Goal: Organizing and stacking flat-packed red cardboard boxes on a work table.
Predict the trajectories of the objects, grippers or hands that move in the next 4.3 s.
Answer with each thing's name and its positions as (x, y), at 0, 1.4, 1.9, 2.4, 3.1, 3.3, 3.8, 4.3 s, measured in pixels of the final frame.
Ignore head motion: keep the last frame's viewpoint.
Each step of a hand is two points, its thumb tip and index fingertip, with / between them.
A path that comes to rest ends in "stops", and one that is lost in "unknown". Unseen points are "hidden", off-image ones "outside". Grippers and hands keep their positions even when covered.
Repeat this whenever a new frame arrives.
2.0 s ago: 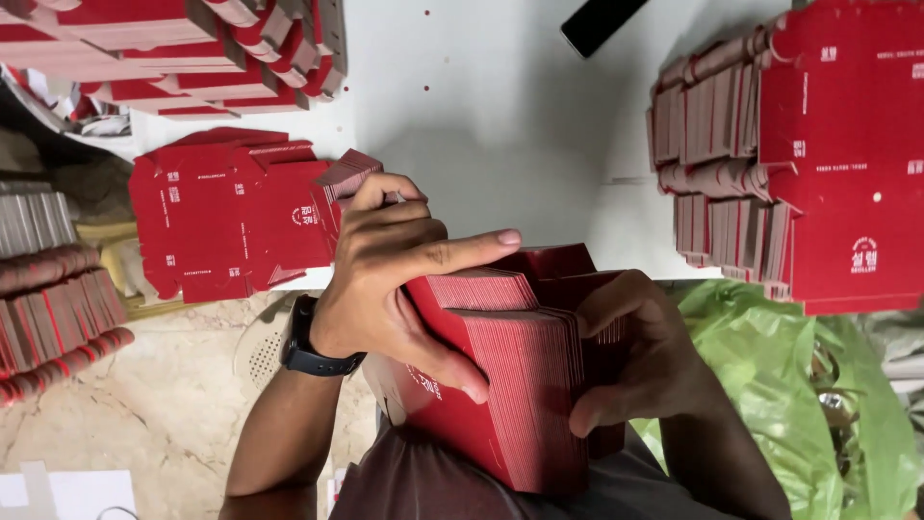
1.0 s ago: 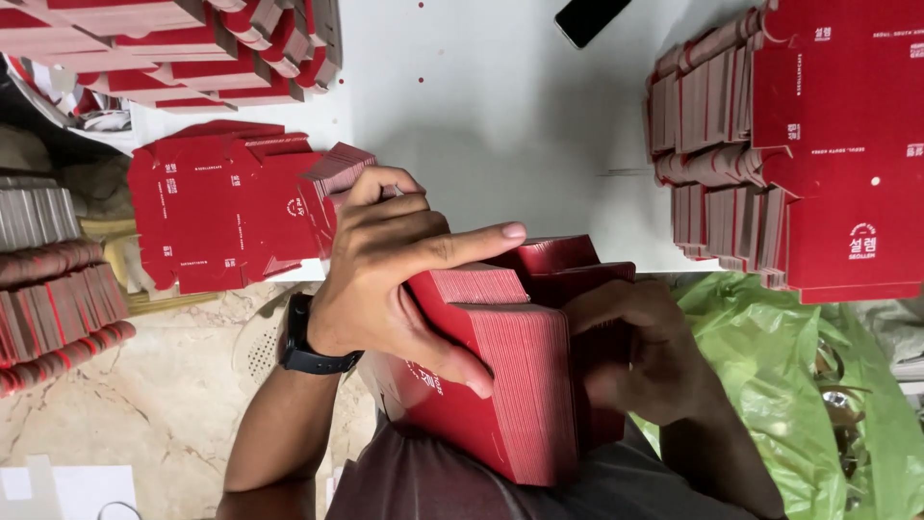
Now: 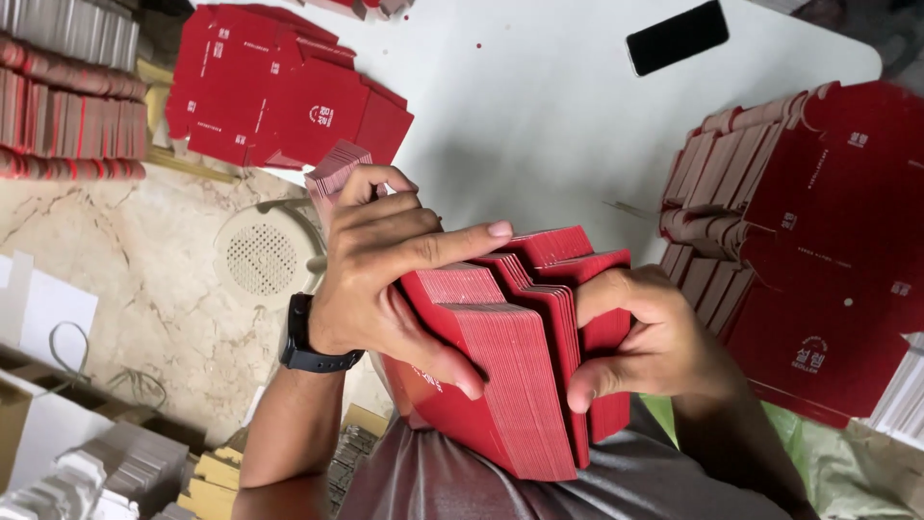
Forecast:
thick bundle of red box blanks: (479, 335) (487, 283) (494, 249) (512, 267) (509, 362) (520, 376) (538, 358) (485, 311)
left hand: (482, 408)/(494, 230) (481, 351)/(538, 167) (485, 319)/(548, 132) (512, 332)/(566, 140) (537, 427)/(542, 242) (546, 444)/(550, 261) (550, 430)/(568, 245) (504, 378)/(527, 178)
right hand: (577, 400)/(567, 324) (560, 360)/(576, 296) (560, 333)/(578, 268) (590, 302)/(601, 276) (602, 426)/(599, 362) (614, 436)/(610, 373) (617, 423)/(617, 361) (561, 399)/(578, 299)

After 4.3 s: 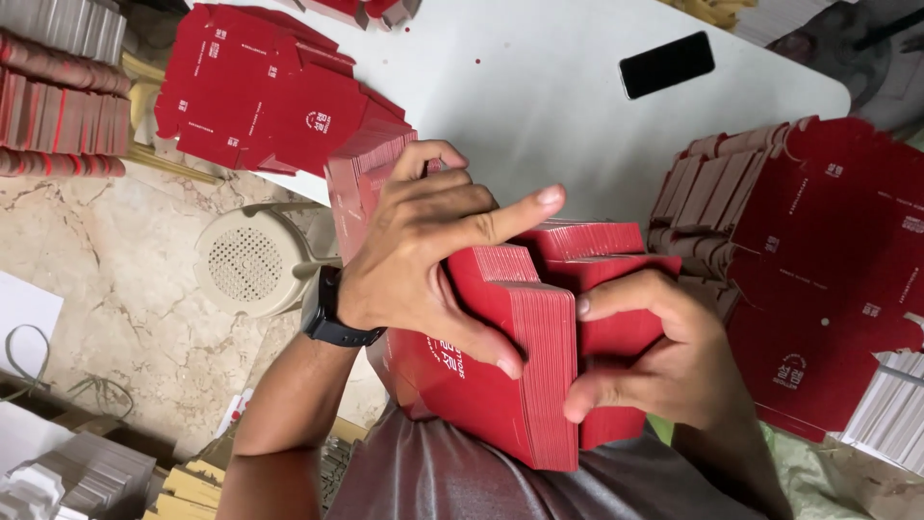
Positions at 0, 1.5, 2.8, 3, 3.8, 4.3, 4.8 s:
thick bundle of red box blanks: (498, 325) (497, 332) (591, 406) (580, 401) (450, 304) (381, 221) (223, 77)
left hand: (516, 391)/(548, 197) (521, 404)/(563, 214) (622, 485)/(671, 308) (605, 475)/(652, 301) (468, 339)/(524, 243) (308, 235)/(342, 169) outside
right hand: (570, 413)/(588, 315) (561, 404)/(595, 328) (642, 473)/(674, 408) (628, 464)/(660, 402) (528, 338)/(602, 278) (475, 242)/(499, 201) (297, 68)/(317, 38)

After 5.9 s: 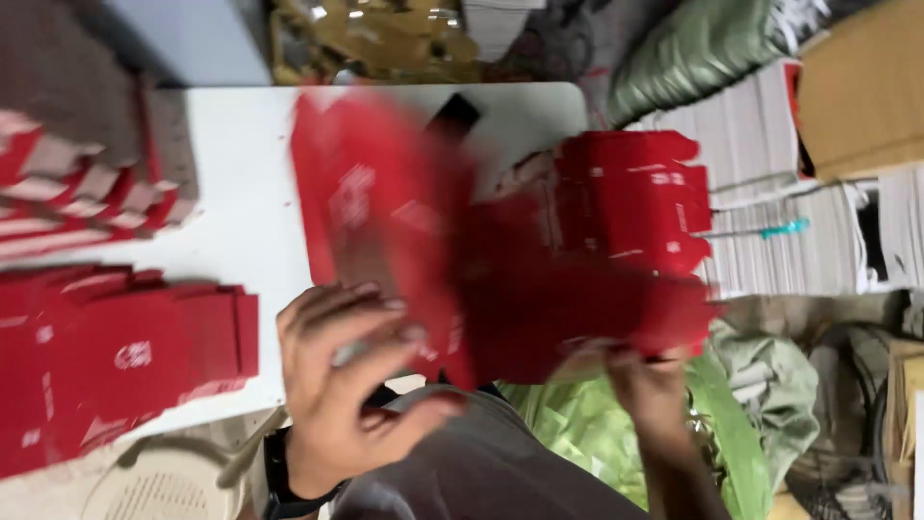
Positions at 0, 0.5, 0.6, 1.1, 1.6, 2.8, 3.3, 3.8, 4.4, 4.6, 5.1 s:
small pile of red box blanks: (115, 354) (115, 354) (115, 354) (142, 344) (189, 333) (143, 370) (217, 328) (213, 322) (210, 350) stops
thin bunch of red box blanks: (484, 267) (666, 245) (646, 243) stops
left hand: (464, 395)/(420, 337) (368, 328)/(360, 316) (305, 350)/(294, 344) outside (5, 366)/outside outside (44, 373)/outside (36, 368)/outside (43, 379)/outside (46, 372)/outside (157, 375)/(157, 306)
right hand: (608, 352)/(618, 338) (699, 347)/(683, 339) (699, 362)/(684, 355) (303, 325)/(323, 320) (186, 317)/(253, 321) (179, 357)/(200, 311) (265, 355)/(309, 295) (266, 348)/(294, 302) (282, 360)/(309, 320) (285, 361)/(319, 322) (301, 356)/(323, 328)

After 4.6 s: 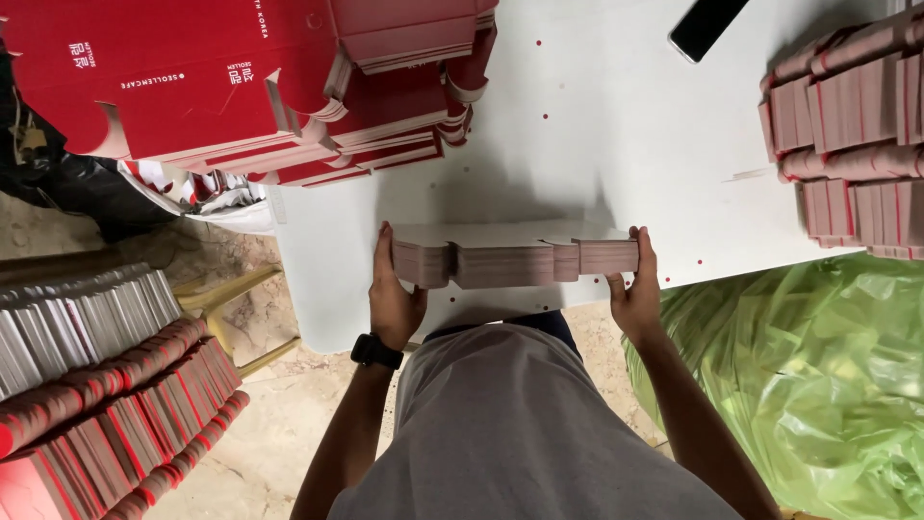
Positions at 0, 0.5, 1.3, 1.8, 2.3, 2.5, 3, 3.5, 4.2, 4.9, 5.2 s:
small pile of red box blanks: (510, 260) (526, 258) (816, 136) (617, 170) outside outside outside outside stops
left hand: (423, 277)/(383, 223) (530, 279)/(561, 212) (721, 264)/(670, 211) (568, 317)/(527, 278) (259, 142)/(310, 94) (247, 83)/(290, 69) (284, 31)/(292, 34) (545, 248)/(523, 287) outside outside/(898, 113) outside/(904, 159)
right hand: (608, 270)/(646, 231) (609, 266)/(628, 238) outside (741, 101)/(727, 123) outside outside outside (664, 334)/(661, 333) outside outside outside

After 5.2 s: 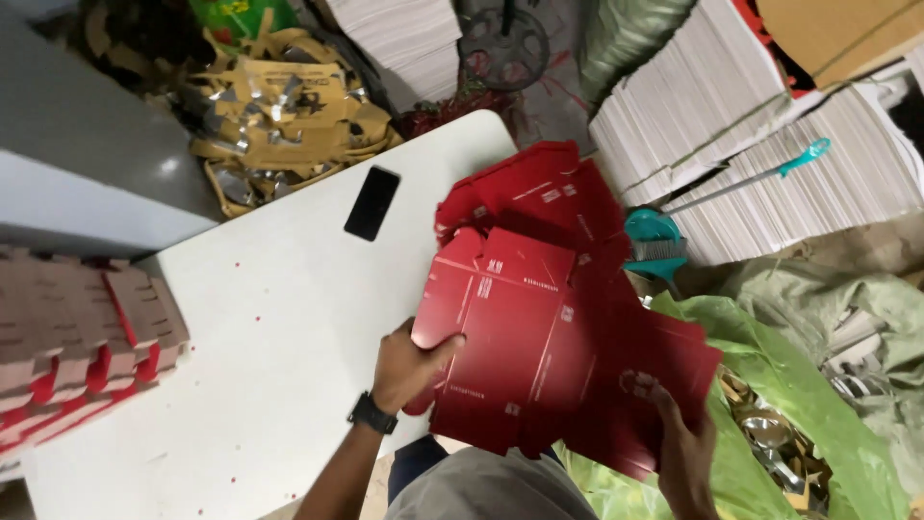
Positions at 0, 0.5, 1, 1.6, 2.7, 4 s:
second thick bundle of red box blanks: (549, 354) (306, 384) (280, 422) (294, 406) (310, 399) outside
left hand: (459, 338)/(441, 328) (239, 439)/(213, 427) (217, 462)/(144, 435) (207, 454)/(171, 423) (230, 427)/(216, 432) outside/(212, 511)
right hand: (649, 385)/(643, 377) (400, 385)/(419, 345) (373, 389)/(372, 339) (391, 377)/(394, 332) (374, 381)/(408, 364) (359, 430)/(360, 422)

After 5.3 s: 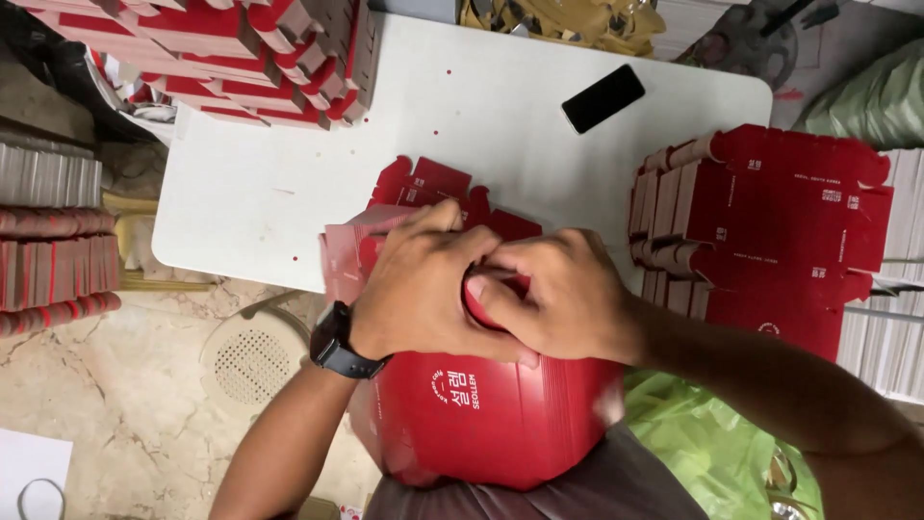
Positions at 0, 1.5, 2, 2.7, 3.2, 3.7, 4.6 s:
second thick bundle of red box blanks: (476, 361) (510, 407) (502, 397) (419, 330) (448, 341) (542, 402) (593, 468)
left hand: (527, 357)/(480, 267) (465, 473)/(433, 330) (455, 452)/(433, 309) (376, 377)/(417, 217) (407, 395)/(434, 228) (522, 461)/(513, 293) outside/(564, 358)
right hand: (479, 279)/(509, 294) (622, 387)/(587, 374) (610, 452)/(620, 369) (515, 422)/(535, 320) (549, 377)/(571, 308) (647, 457)/(625, 372) (698, 515)/(669, 421)

